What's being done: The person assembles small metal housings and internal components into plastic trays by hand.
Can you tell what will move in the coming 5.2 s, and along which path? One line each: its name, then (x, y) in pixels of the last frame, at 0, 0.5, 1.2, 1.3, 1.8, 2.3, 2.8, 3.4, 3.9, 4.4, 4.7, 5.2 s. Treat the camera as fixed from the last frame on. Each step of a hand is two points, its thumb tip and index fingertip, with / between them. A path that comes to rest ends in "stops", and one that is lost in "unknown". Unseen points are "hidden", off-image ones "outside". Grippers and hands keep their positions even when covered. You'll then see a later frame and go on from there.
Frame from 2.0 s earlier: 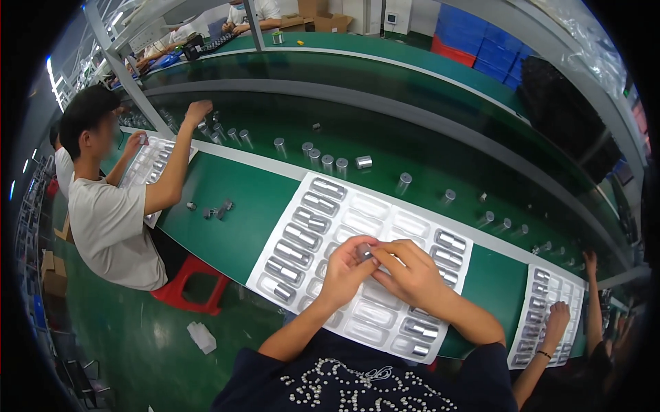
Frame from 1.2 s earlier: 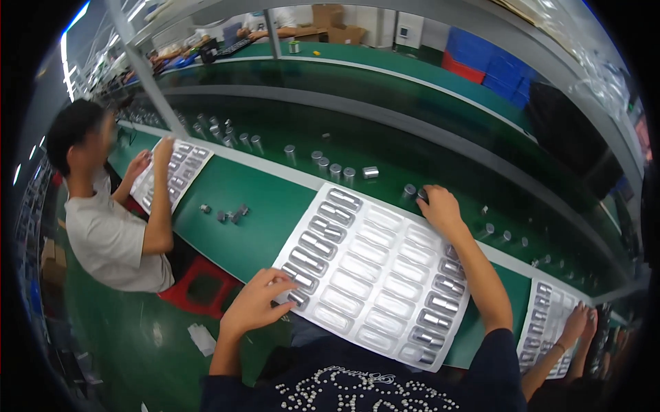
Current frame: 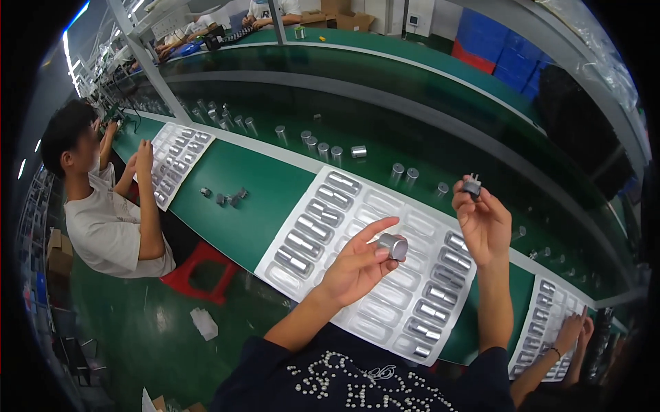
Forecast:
silver cylindrical housing: (392, 246) (385, 248) (384, 257) (382, 261) (383, 268) (370, 273) (366, 329) (380, 341) (379, 337) (378, 334) (378, 335) (382, 338)
dark grey plug insert: (471, 188) (420, 241) (397, 259) (393, 263) (411, 275) hidden hidden hidden hidden hidden hidden hidden
left hand: (381, 251)/(399, 222) (377, 249)/(391, 229) (371, 236)/(383, 250) (374, 238)/(380, 256) (370, 243)/(375, 260) (362, 269)/(372, 267) (368, 327)/(378, 324) (382, 339)/(393, 340) (386, 338)/(387, 335) (385, 336)/(395, 339) (381, 333)/(393, 337) (369, 334)/(385, 334)
right hand: (484, 188)/(467, 177) (420, 257)/(422, 226) (402, 272)/(408, 249) (399, 276)/(404, 253) (394, 285)/(391, 266) (378, 296)/(379, 282) outside outside (375, 398)/(367, 378) outside outside outside

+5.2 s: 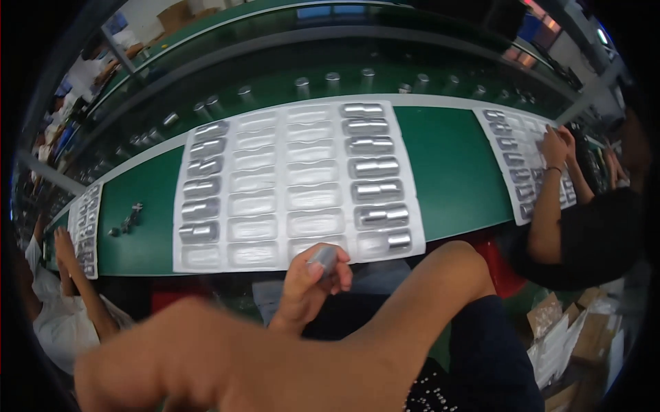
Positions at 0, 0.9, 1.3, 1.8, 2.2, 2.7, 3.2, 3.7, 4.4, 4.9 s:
silver cylindrical housing: (323, 259) (304, 263) (258, 256) (273, 63) (263, 57) stops
silver cylindrical housing: (189, 233) (189, 233) (189, 233) (189, 233) (189, 239) (175, 223) (256, 170) (266, 165) (262, 160) (254, 158)
dark grey plug insert: hidden hidden hidden hidden hidden (368, 35) (309, 135) (309, 150) (308, 167) (300, 187)
left hand: (307, 266)/(339, 259) (333, 257)/(350, 243) (318, 243)/(328, 235) (246, 243)/(226, 207) (208, 262)/(204, 237) (186, 235)/(185, 217) (240, 177)/(260, 162) (267, 180)/(267, 160) (296, 193)/(283, 162) (314, 191)/(300, 160)
right hand: outside (453, 183)/(440, 195) (312, 240)/(302, 220) (293, 85)/(293, 70) (333, 61)/(324, 55) (374, 29)/(361, 30) (320, 121)/(299, 123) (317, 167)/(305, 131) (320, 185)/(310, 152) (315, 197)/(300, 173)

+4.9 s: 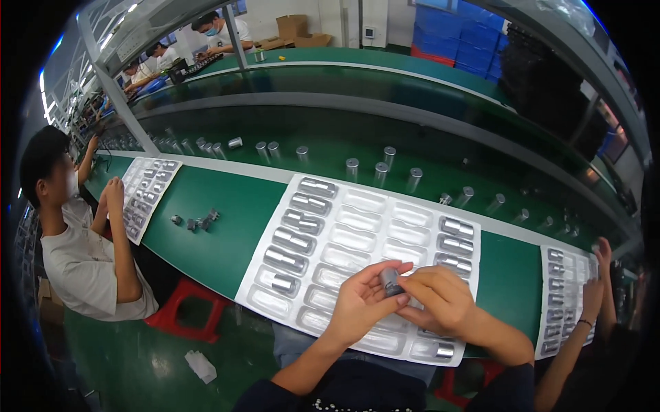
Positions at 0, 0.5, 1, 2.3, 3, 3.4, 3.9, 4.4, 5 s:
silver cylindrical housing: (390, 278) (354, 262) (379, 165) stops
silver cylindrical housing: (283, 283) (283, 283) (285, 283) (392, 285) (377, 292) (404, 219) (434, 178) stops
dark grey plug insert: (445, 199) (445, 199) (445, 199) (406, 284) (385, 297) hidden hidden hidden hidden
silver cylindrical housing: (275, 256) (275, 256) (275, 256) (275, 256) (275, 256) (275, 256) (278, 254) (271, 253) (380, 267)
dark grey plug insert: (465, 161) (465, 161) (465, 161) (465, 161) (465, 161) (465, 161) (432, 147) (455, 140) (416, 256)
left hand: (403, 296)/(400, 263) (370, 306)/(349, 252) (277, 292)/(277, 271) (379, 277)/(395, 273) (404, 302)/(401, 277) (353, 289)/(339, 255) (288, 270)/(285, 249) (278, 264)/(269, 242) (381, 279)/(371, 240)
right hand: (402, 302)/(403, 283) (382, 269)/(374, 254) (433, 184)/(441, 169) (410, 300)/(410, 273) (394, 310)/(398, 286) (412, 235)/(415, 212) (434, 146)/(434, 137) (464, 133)/(453, 129) (421, 249)/(410, 226)

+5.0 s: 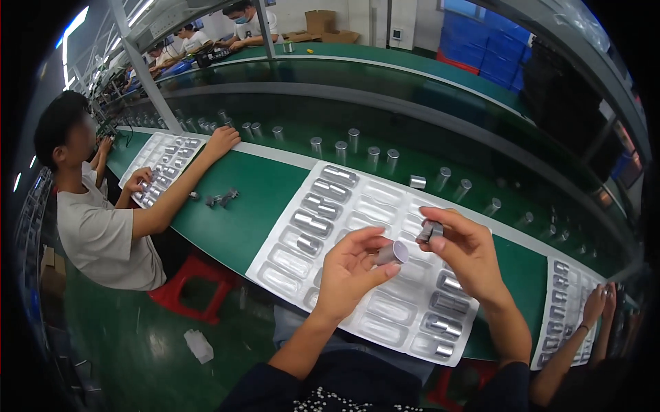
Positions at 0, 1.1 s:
silver cylindrical housing: (392, 253) (381, 264)
dark grey plug insert: (430, 232) (358, 262)
left hand: (392, 266)/(385, 228) (367, 244)/(392, 257)
right hand: (433, 239)/(424, 216) (403, 284)/(400, 260)

